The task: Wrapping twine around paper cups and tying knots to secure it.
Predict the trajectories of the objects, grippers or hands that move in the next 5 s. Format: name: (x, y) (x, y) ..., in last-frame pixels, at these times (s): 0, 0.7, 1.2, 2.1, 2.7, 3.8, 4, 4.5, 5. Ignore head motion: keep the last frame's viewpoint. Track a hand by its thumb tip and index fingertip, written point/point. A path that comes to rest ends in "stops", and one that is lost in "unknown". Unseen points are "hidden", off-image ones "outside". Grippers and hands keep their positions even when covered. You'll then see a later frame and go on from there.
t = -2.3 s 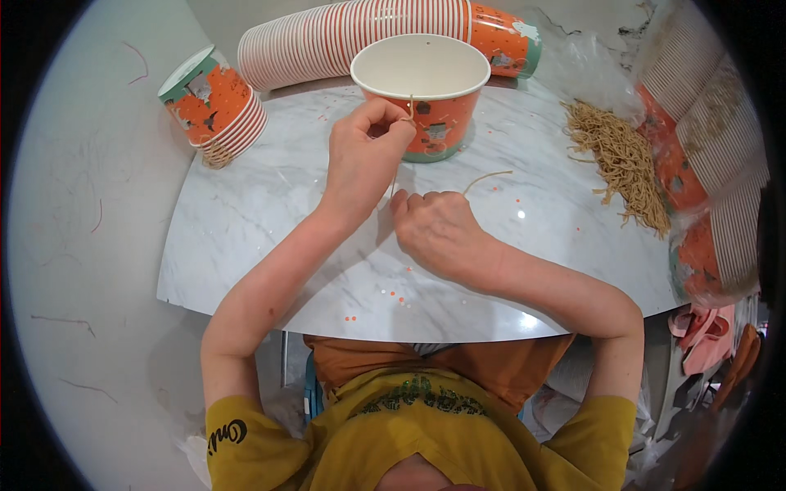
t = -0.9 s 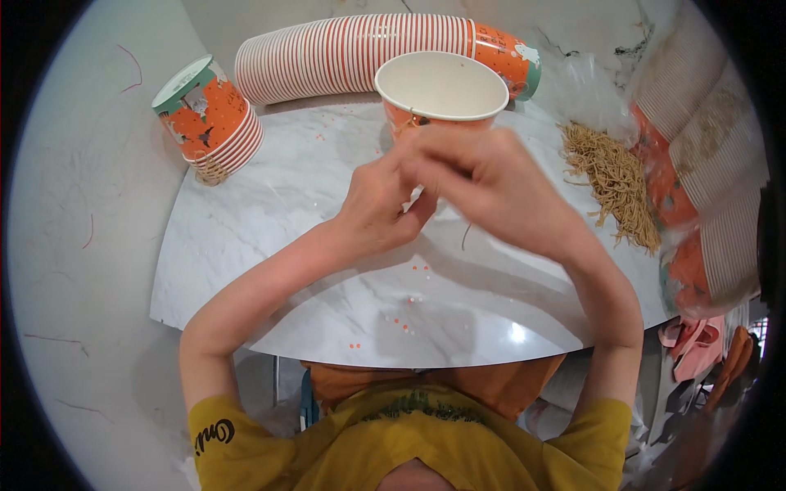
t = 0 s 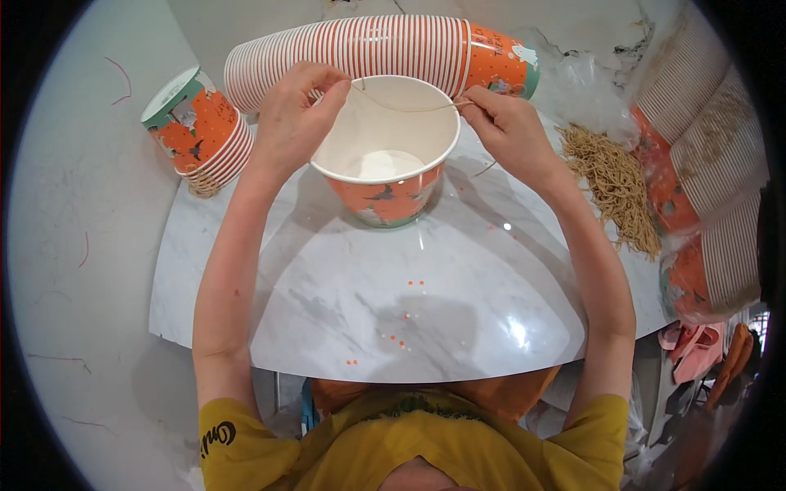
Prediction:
orange paper cup with white interior: (384, 152) (376, 137) (365, 135) stops
strand of tan twine: (424, 110) (414, 166) (454, 121) (416, 160) (411, 146) (415, 141) stops
left hand: (343, 84)/(340, 82) (357, 94)/(351, 108) (401, 101)/(407, 98) (366, 203)/(372, 206) (340, 201)/(344, 197) (341, 235)/(343, 236) (333, 224)/(334, 227) (337, 220)/(339, 226) (350, 218)/(360, 222)
right hand: (465, 108)/(466, 115) (427, 188)/(434, 183) (468, 91)/(453, 113) (439, 120)/(424, 149) (387, 204)/(378, 216) (381, 247)/(372, 232) (380, 239)/(379, 237) (374, 239)/(372, 219) (385, 227)/(386, 220)

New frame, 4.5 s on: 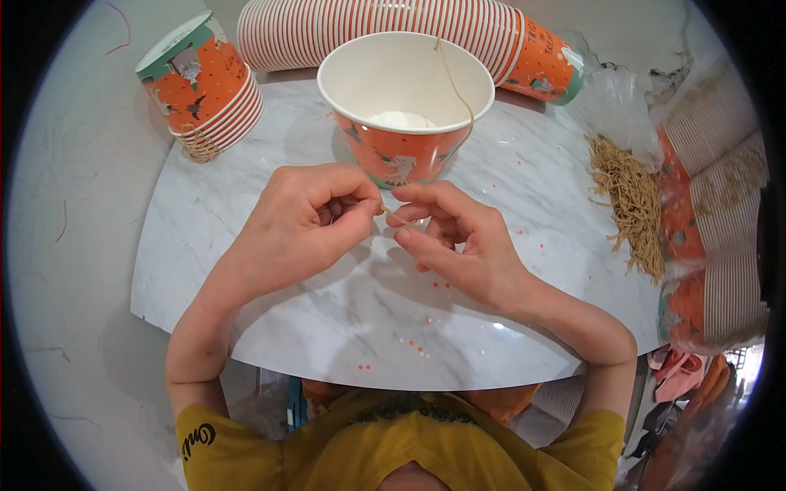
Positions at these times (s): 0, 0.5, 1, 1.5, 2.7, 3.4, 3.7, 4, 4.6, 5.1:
orange paper cup with white interior: (405, 112) (405, 112) (405, 112) (405, 112) (377, 116) (384, 117) (386, 119) (390, 119) (378, 117) (394, 127)
strand of tan twine: (470, 128) (471, 131) (473, 132) (477, 129) (447, 83) (451, 68) (455, 67) (457, 69) (435, 133) (462, 128)
left hand: (365, 208)/(366, 214) (382, 208)/(392, 213) (400, 232)/(392, 241) (396, 230)/(394, 244) (395, 138)/(416, 113) (401, 143)/(420, 120) (417, 123)/(420, 125) (422, 126)/(424, 131) (419, 111)/(409, 109) (381, 177)/(388, 174)
right hand: (405, 235)/(402, 210) (420, 222)/(422, 214) (424, 238)/(424, 231) (419, 239)/(421, 235) (442, 146)/(444, 147) (438, 146)/(439, 150) (434, 147)/(436, 152) (437, 143)/(437, 157) (432, 151)/(435, 152) (478, 127)/(485, 124)

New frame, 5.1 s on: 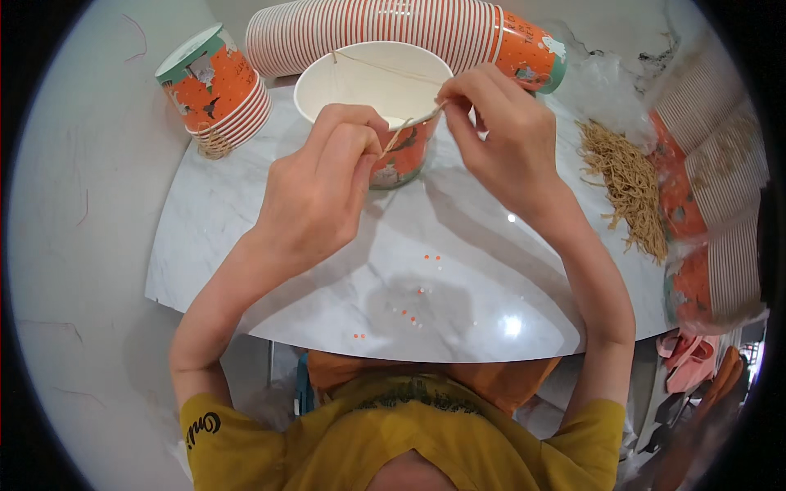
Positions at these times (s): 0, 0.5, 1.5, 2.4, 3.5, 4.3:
orange paper cup with white interior: (378, 113) (422, 88) (418, 90) (392, 96) (408, 98) (408, 98)
strand of tan twine: (435, 108) (437, 108) (438, 112) (432, 117) (415, 114) (409, 122)
left hand: (367, 153)/(370, 148) (379, 133)/(375, 131) (411, 118)/(412, 122) (404, 148)/(397, 153) (391, 118)/(398, 120) (392, 124)/(394, 125)
right hand: (453, 109)/(457, 105) (429, 132)/(434, 138) (415, 140)/(420, 139) (438, 140)/(438, 125) (416, 147)/(419, 140) (417, 137)/(421, 129)

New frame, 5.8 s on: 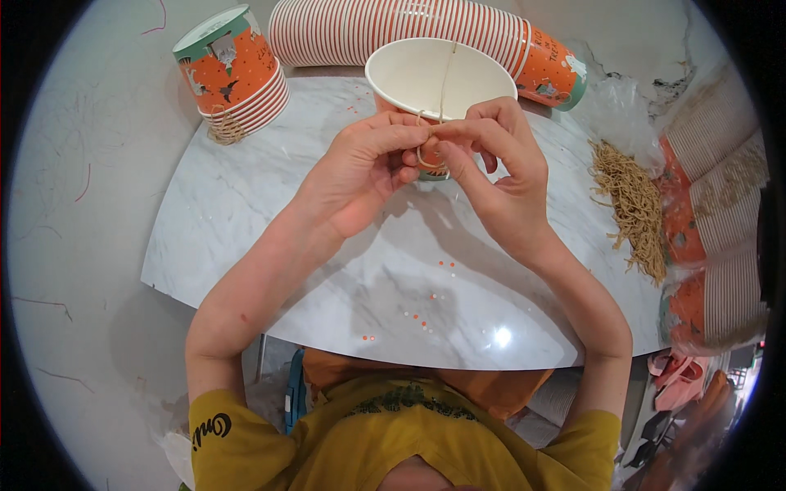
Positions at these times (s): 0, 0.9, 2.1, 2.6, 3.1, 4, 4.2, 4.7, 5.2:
strand of tan twine: (440, 123) (423, 114) (398, 122) (391, 120) (394, 115) (404, 107) (402, 106) stops
left hand: (420, 129)/(421, 128) (405, 127)/(411, 128) (401, 130)/(399, 127) (383, 129)/(378, 123) (381, 132)/(377, 117) (374, 127)/(373, 117) (372, 123)/(368, 117) (379, 126)/(384, 133) (384, 131)/(388, 129)
right hand: (447, 150)/(445, 134) (425, 140)/(429, 133) (407, 131)/(412, 124) (402, 119)/(406, 109) (409, 118)/(415, 112) (418, 104)/(431, 97) (415, 127)/(420, 115) (417, 133)/(411, 118) (417, 132)/(413, 119)

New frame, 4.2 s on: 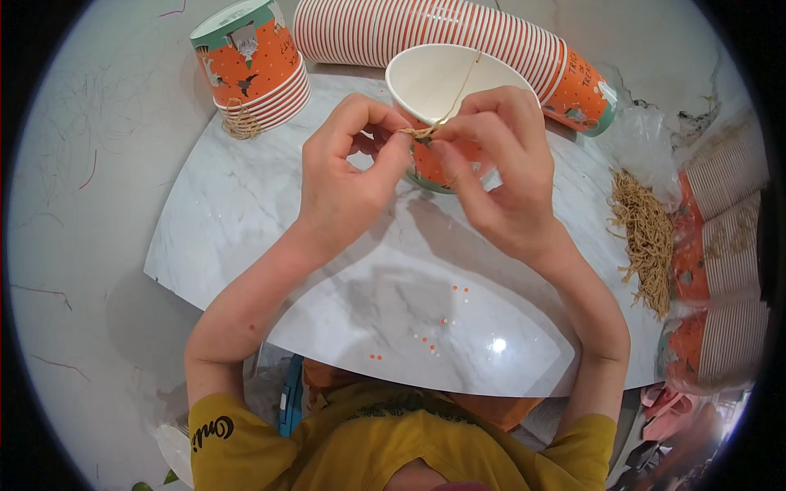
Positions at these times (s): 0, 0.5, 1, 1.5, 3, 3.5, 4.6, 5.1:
strand of tan twine: (436, 125) (431, 126) (430, 126) (447, 137) (455, 144) (456, 147) (445, 145) (443, 140)
left hand: (401, 139)/(399, 132) (409, 143)/(413, 152) (414, 150)/(419, 148) (429, 151)/(439, 153) (435, 165)/(439, 159) (424, 145)/(430, 142) (430, 151)/(435, 156) (426, 150)/(434, 155)
right hand: (447, 149)/(455, 138) (448, 154)/(445, 140) (448, 154)/(446, 140) (465, 175)/(470, 164) (466, 172)/(473, 170) (463, 183)/(471, 179) (458, 179)/(455, 172) (442, 186)/(446, 166)

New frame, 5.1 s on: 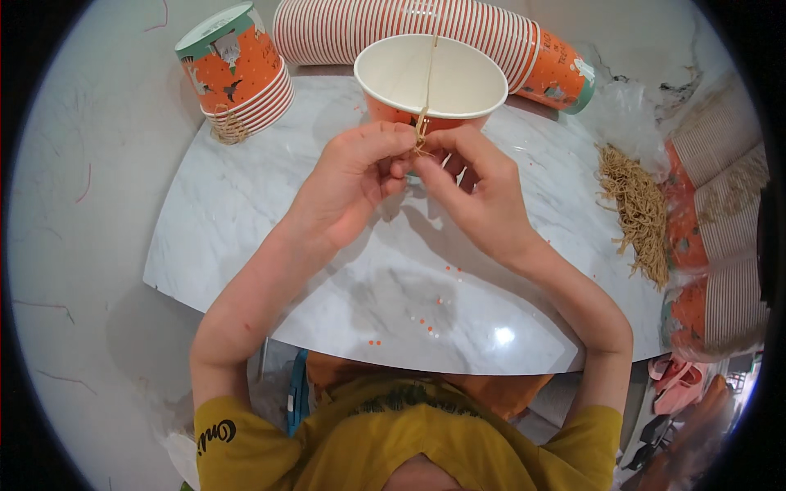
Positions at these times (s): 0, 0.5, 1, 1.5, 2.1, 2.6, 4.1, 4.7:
strand of tan twine: (422, 124) (428, 123) (426, 119) (440, 124) (437, 122) (433, 121) (456, 126) (455, 129)
right hand: (425, 168)/(428, 148) (431, 161)/(432, 152) (462, 125)/(433, 96) (465, 120)/(464, 105) (459, 150)/(460, 130) (447, 156)/(444, 143) (463, 154)/(465, 143) (462, 153)/(467, 144)

